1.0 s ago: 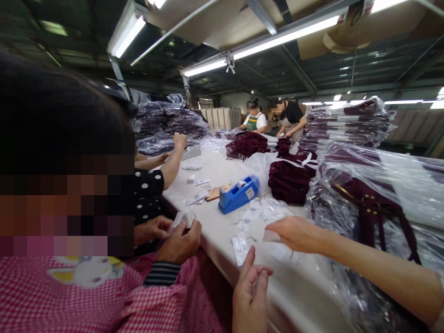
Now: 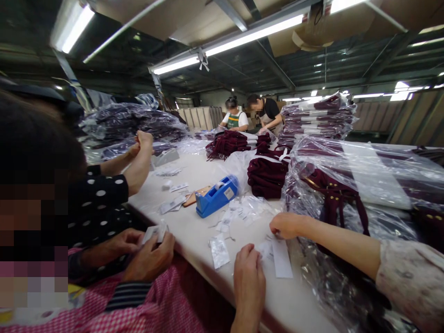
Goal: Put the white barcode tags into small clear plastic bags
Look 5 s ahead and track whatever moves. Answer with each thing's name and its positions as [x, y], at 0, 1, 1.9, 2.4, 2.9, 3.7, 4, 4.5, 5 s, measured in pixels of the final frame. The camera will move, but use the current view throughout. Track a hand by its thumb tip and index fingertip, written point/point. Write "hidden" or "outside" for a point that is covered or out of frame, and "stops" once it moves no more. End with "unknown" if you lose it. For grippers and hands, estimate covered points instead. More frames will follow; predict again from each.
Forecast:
white barcode tag with string: [281, 257] [268, 252] [292, 254] [286, 268] [276, 296] [299, 306] [292, 310] [288, 324] outside
left hand: [256, 259]/[263, 259] [270, 277]/[282, 280] [286, 274]/[294, 283] [276, 275]/[289, 278] outside/[265, 325] [265, 316]/[275, 287] outside/[289, 330] outside outside
right hand: [279, 233]/[274, 235] [286, 220]/[285, 223] [294, 188]/[297, 185] [307, 179]/[301, 167] [370, 252]/[350, 250] [329, 322]/[333, 330] outside outside outside/[301, 292]

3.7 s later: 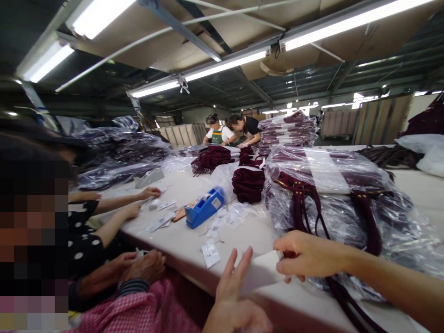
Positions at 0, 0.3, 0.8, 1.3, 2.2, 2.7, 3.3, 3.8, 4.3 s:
white barcode tag with string: [266, 266] [263, 273] [264, 288] [265, 301] [265, 313] [264, 310] [275, 313] [256, 273] [255, 261]
left hand: [245, 282]/[252, 262] [252, 294]/[262, 287] [253, 309]/[262, 303] [250, 312]/[257, 312] unknown
right hand: [284, 271]/[286, 275] [278, 282]/[285, 286] [283, 289]/[285, 290] [295, 290]/[273, 265] [284, 273]/[287, 279] [297, 286]/[283, 290] [287, 303]/[269, 279] [268, 265]/[264, 268] [269, 257]/[262, 257]

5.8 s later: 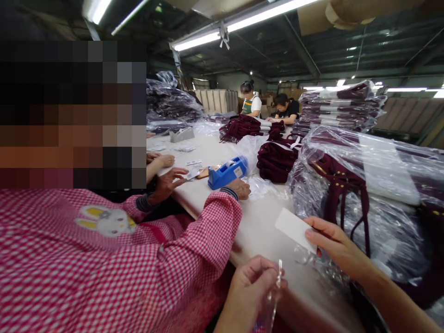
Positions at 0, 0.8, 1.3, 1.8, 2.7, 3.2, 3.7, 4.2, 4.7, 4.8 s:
white barcode tag with string: [297, 229] [311, 258] [308, 254] [306, 259] [305, 267] [306, 272] [304, 275] [302, 279] [303, 282] [302, 282]
small clear plastic bag: [268, 308] hidden hidden [278, 289] [283, 293] [280, 308] [276, 301] [277, 302] [278, 306] [278, 307]
left hand: [277, 268]/[277, 277] [288, 290]/[283, 294] [280, 278]/[287, 275] [281, 286]/[270, 271] [286, 296]/[276, 277] [289, 294]/[278, 283] [276, 274]/[275, 278] [276, 274]/[272, 279] [278, 278]/[274, 282] [278, 278]/[275, 283]
right hand: [304, 234]/[297, 235] [320, 256]/[316, 263] [320, 254]/[313, 259] [319, 259]/[311, 263] [316, 267]/[310, 272] [319, 270]/[305, 272] [318, 272]/[295, 264] [314, 271]/[295, 268] [316, 273]/[296, 276] [316, 273]/[297, 276]

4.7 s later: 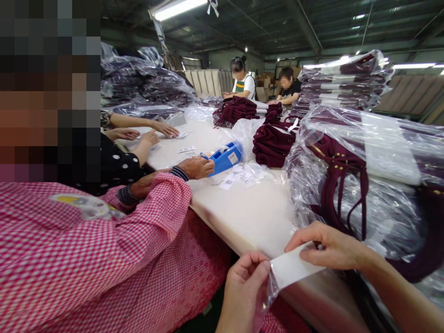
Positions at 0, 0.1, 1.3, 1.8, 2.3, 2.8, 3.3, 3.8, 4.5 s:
white barcode tag with string: [296, 265] [295, 265] [267, 255] [234, 199] [255, 211] [264, 204] [264, 198] [254, 217] [188, 172]
small clear plastic bag: [270, 290] [270, 290] [253, 288] [234, 229] [254, 236] [263, 219] [262, 212] [253, 223] [186, 175]
left hand: [270, 263]/[267, 267] [271, 263]/[268, 267] [268, 243]/[262, 237] [253, 205]/[249, 194] [256, 209]/[252, 217] [259, 212]/[259, 216] [260, 214]/[266, 208] [257, 212]/[262, 212] [167, 193]/[174, 193]
right hand: [309, 257]/[290, 259] [309, 256]/[290, 260] [274, 231]/[267, 221] [266, 200]/[274, 208] [267, 216]/[273, 230] [269, 209]/[271, 218] [269, 211]/[267, 188] [265, 212]/[260, 212] [215, 169]/[219, 166]

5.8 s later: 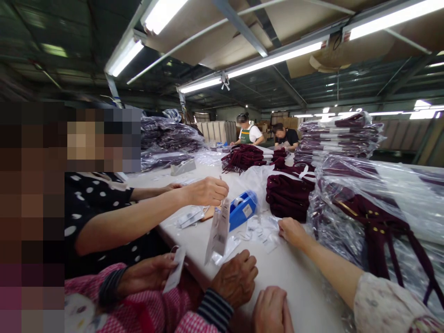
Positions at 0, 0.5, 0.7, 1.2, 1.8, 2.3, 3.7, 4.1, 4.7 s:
small clear plastic bag: [276, 228] [282, 241] [292, 312] [283, 314] [299, 329] outside hidden hidden hidden
white barcode tag with string: hidden hidden hidden hidden hidden hidden [234, 241] [238, 238] [247, 249]
left hand: [275, 287]/[279, 299] [278, 257]/[286, 257] [288, 277]/[292, 287] [272, 283]/[274, 283] [291, 294]/[285, 288] [301, 318]/[293, 320] unknown
right hand: [280, 234]/[281, 229] [286, 245]/[289, 243] [296, 296]/[297, 306] [287, 250]/[285, 241] [302, 266]/[291, 254] [302, 246]/[302, 241] [240, 247]/[242, 240] [245, 240]/[247, 232] [250, 238]/[252, 234]

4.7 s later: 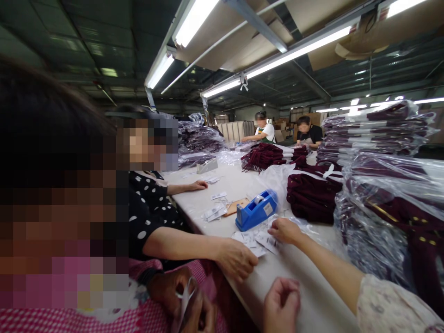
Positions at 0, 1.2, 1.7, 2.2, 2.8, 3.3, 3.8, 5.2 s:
white barcode tag with string: [267, 242] [276, 250] [277, 252] [283, 252] [279, 244] [294, 235] [316, 259] outside
right hand: [271, 233]/[273, 229] [270, 247]/[264, 236] [263, 243]/[264, 238] [276, 232]/[278, 234] [276, 220]/[280, 224] [296, 220]/[291, 215] [344, 272]/[321, 249] [400, 232]/[393, 244]

